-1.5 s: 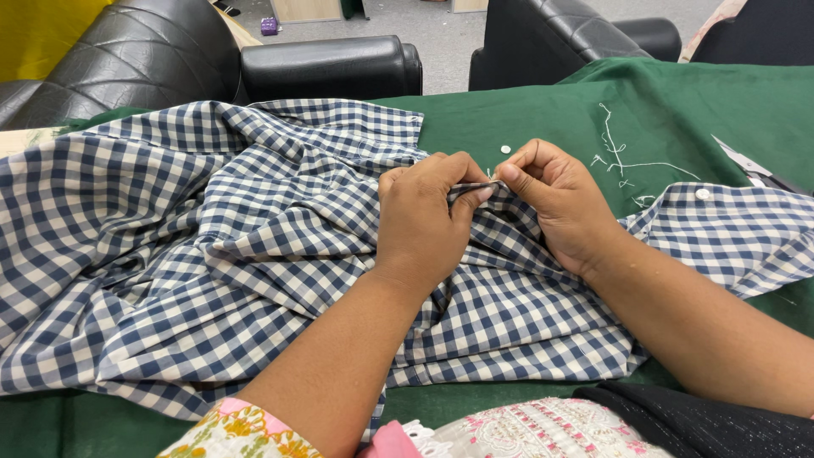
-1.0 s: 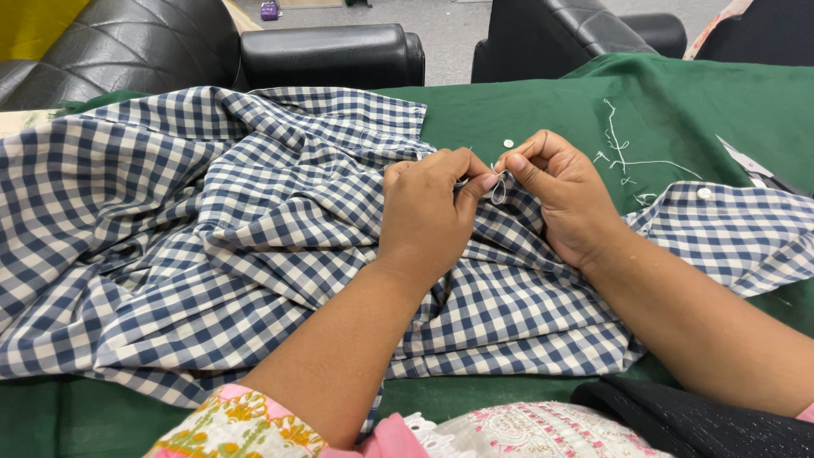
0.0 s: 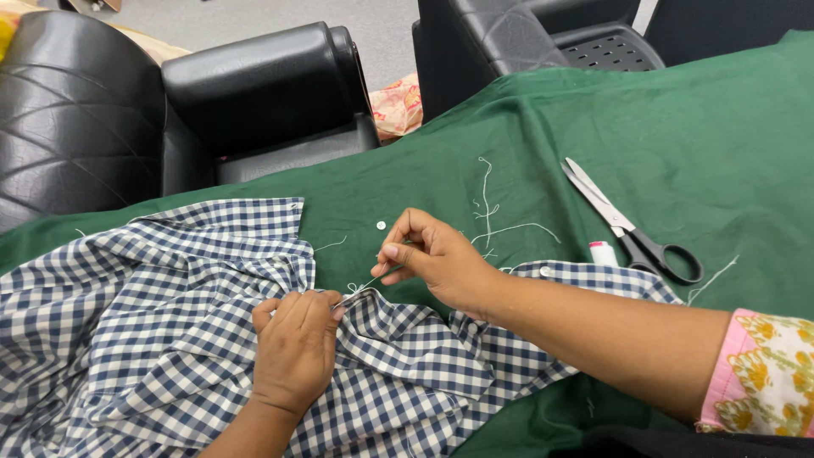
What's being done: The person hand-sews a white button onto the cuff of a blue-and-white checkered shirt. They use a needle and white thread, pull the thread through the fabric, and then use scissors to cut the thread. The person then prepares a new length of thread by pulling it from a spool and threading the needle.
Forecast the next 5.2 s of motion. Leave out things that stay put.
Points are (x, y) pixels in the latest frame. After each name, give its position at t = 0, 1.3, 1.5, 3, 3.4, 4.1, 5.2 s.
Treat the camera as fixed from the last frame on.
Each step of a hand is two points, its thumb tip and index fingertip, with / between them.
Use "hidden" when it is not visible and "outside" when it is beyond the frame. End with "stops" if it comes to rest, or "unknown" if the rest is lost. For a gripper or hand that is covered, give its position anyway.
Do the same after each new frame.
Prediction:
blue-and-white checkered shirt: (216, 337) (236, 302) (216, 303) (216, 303) (216, 303) (197, 317) (185, 322)
black-handled scissors: (626, 229) (626, 229) (626, 229) (548, 238) (538, 247) (490, 276) (431, 277)
sewing needle: (385, 270) hidden hidden hidden hidden (345, 199) hidden
short piece of white thread: (360, 288) (422, 269) (405, 276) hidden hidden (351, 239) (335, 241)
left hand: (338, 309)/(339, 301) (418, 269)/(413, 274) (399, 261)/(396, 271) (348, 249)/(358, 254) (349, 242)/(358, 244) (341, 220)/(344, 225) (328, 215)/(326, 217)
right hand: (389, 246)/(391, 250) (485, 253)/(483, 238) (539, 249)/(544, 225) (567, 233)/(540, 236) (533, 269)/(511, 232) (502, 301)/(474, 276) (453, 349)/(470, 267)

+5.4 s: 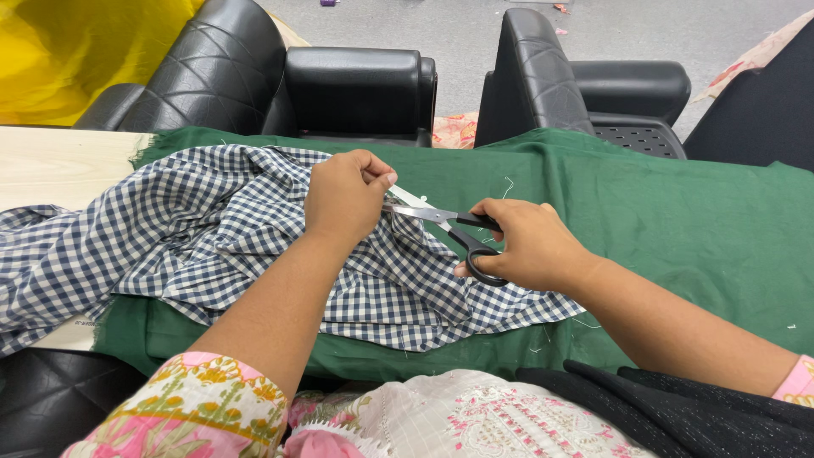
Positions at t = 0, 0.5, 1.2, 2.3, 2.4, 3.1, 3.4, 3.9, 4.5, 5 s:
black-handled scissors: (450, 221) (446, 223) (454, 223) (451, 228) (453, 229) (536, 212) (583, 240) (571, 233) (587, 244) (587, 244)
sewing needle: hidden hidden hidden hidden hidden hidden (410, 179) (446, 190) (476, 199) (476, 195)
short piece of white thread: (390, 193) hidden hidden hidden hidden hidden (436, 206) (464, 215) (481, 225) (485, 221)
left hand: (391, 175)/(388, 178) (402, 184)/(399, 187) (411, 184)/(408, 186) (423, 189)/(419, 194) (425, 189)/(419, 195) (411, 185)/(409, 192) (420, 195)/(419, 205) (449, 207)/(446, 214) (478, 219)/(475, 224) (479, 211)/(477, 208)
right hand: (455, 277)/(476, 223) (449, 273)/(468, 227) (464, 263)/(471, 218) (458, 270)/(470, 230) (460, 271)/(470, 231) (524, 244)/(550, 236) (592, 268)/(602, 250) (573, 246)/(571, 226) (487, 229)/(481, 245) (491, 220)/(473, 234)

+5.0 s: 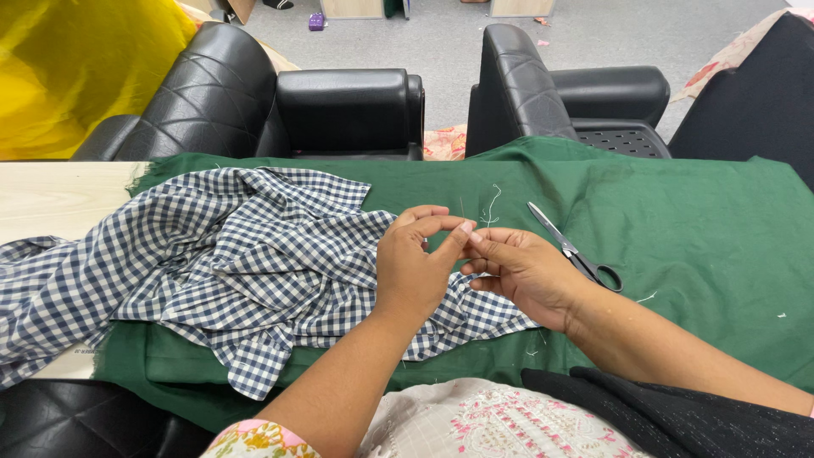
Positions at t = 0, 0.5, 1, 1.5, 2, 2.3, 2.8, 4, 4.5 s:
sewing needle: (463, 210) (466, 223) (468, 212) (474, 216) (446, 162) (447, 172) (455, 188) (476, 275) (482, 263)
short piece of white thread: (473, 234) (472, 238) (478, 230) (479, 225) (478, 171) (475, 179) (488, 194) (534, 247) (534, 247)
left hand: (467, 226)/(465, 222) (466, 235)/(464, 237) (470, 228)/(474, 222) (473, 221)/(471, 220) (461, 167)/(456, 167) (464, 176)/(461, 178) (469, 193)/(466, 196) (477, 280)/(470, 278) (475, 273)/(475, 270)
right hand: (479, 234)/(462, 248) (482, 239)/(476, 251) (484, 230)/(468, 237) (491, 221)/(478, 228) (505, 164)/(495, 169) (487, 188)/(485, 183) (505, 184)/(499, 195) (585, 229)/(577, 219) (561, 277)/(569, 263)

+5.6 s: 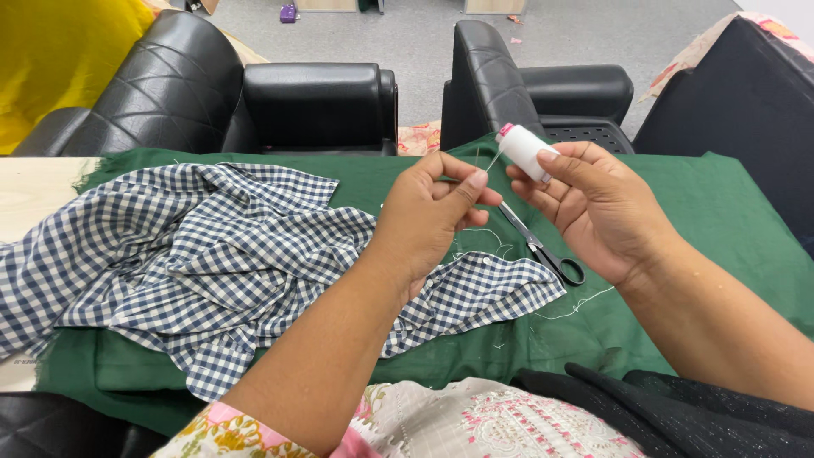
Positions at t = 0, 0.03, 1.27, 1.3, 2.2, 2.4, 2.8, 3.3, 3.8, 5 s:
white thread spool with pink ends: (527, 151) (531, 151) (457, 239) (455, 238) (441, 223) (436, 222) (425, 216) (450, 228) (448, 229) (414, 259)
sewing needle: (478, 163) (474, 156) (420, 194) (416, 191) (444, 133) (438, 132) (425, 126) (449, 132) (448, 137) (410, 207)
left hand: (480, 176)/(480, 181) (474, 172)/(475, 177) (429, 196)/(438, 197) (426, 196)/(435, 197) (440, 144)/(449, 144) (435, 141)/(446, 142) (419, 135)/(431, 137) (445, 141)/(460, 150) (443, 146)/(458, 154) (408, 216)/(414, 218)
right hand: (552, 150)/(545, 149) (557, 150)/(547, 149) (465, 266)/(458, 228) (464, 266)/(459, 226) (502, 183)/(489, 188) (507, 182)/(498, 189) (508, 190)/(492, 212) (497, 160)/(487, 174) (492, 166)/(466, 187) (527, 152)/(523, 162)

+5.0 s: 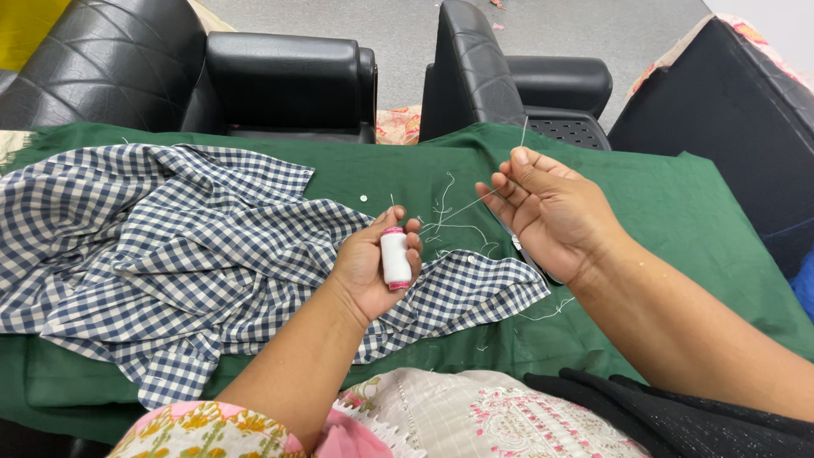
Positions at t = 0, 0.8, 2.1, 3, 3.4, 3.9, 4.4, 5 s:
sewing needle: (392, 202) (373, 240) (444, 147) (464, 147) (481, 151) stops
left hand: (390, 212)/(396, 215) (374, 251)/(382, 251) (437, 142)/(423, 140) (464, 177)/(459, 168) (473, 168)/(473, 158) (482, 165)/(483, 152) stops
right hand: (518, 151)/(514, 161) (554, 147)/(551, 154) (490, 153)/(506, 193) (504, 150)/(500, 162) (504, 149)/(495, 152) (510, 148)/(504, 148) stops

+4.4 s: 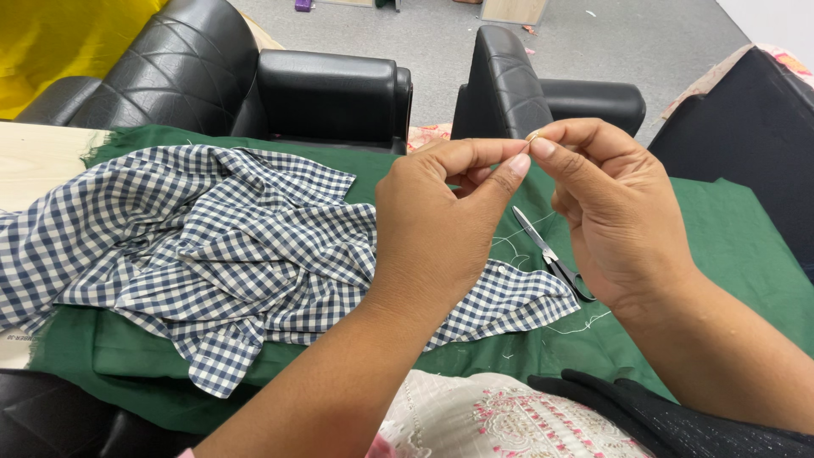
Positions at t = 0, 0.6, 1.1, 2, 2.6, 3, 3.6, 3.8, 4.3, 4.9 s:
sewing needle: (528, 148) (528, 148) (529, 150) (531, 158) (527, 167) (509, 172) (402, 175) (387, 178) (376, 145) (328, 109)
left hand: (527, 159)/(524, 146) (526, 161)/(523, 148) (527, 164)/(524, 149) (525, 169)/(528, 165) (522, 175)/(525, 163) (502, 184)/(507, 176) (399, 180)/(392, 182) (383, 180)/(380, 185) (370, 147)/(372, 153) (315, 109)/(311, 118)
right hand: (544, 147)/(541, 143) (545, 149)/(542, 141) (545, 148)/(538, 146) (549, 154)/(541, 150) (550, 153)/(540, 152) (569, 137)/(554, 145) (545, 190)/(541, 196) (511, 225)/(510, 232) (495, 279)/(501, 276) (445, 270)/(449, 264)

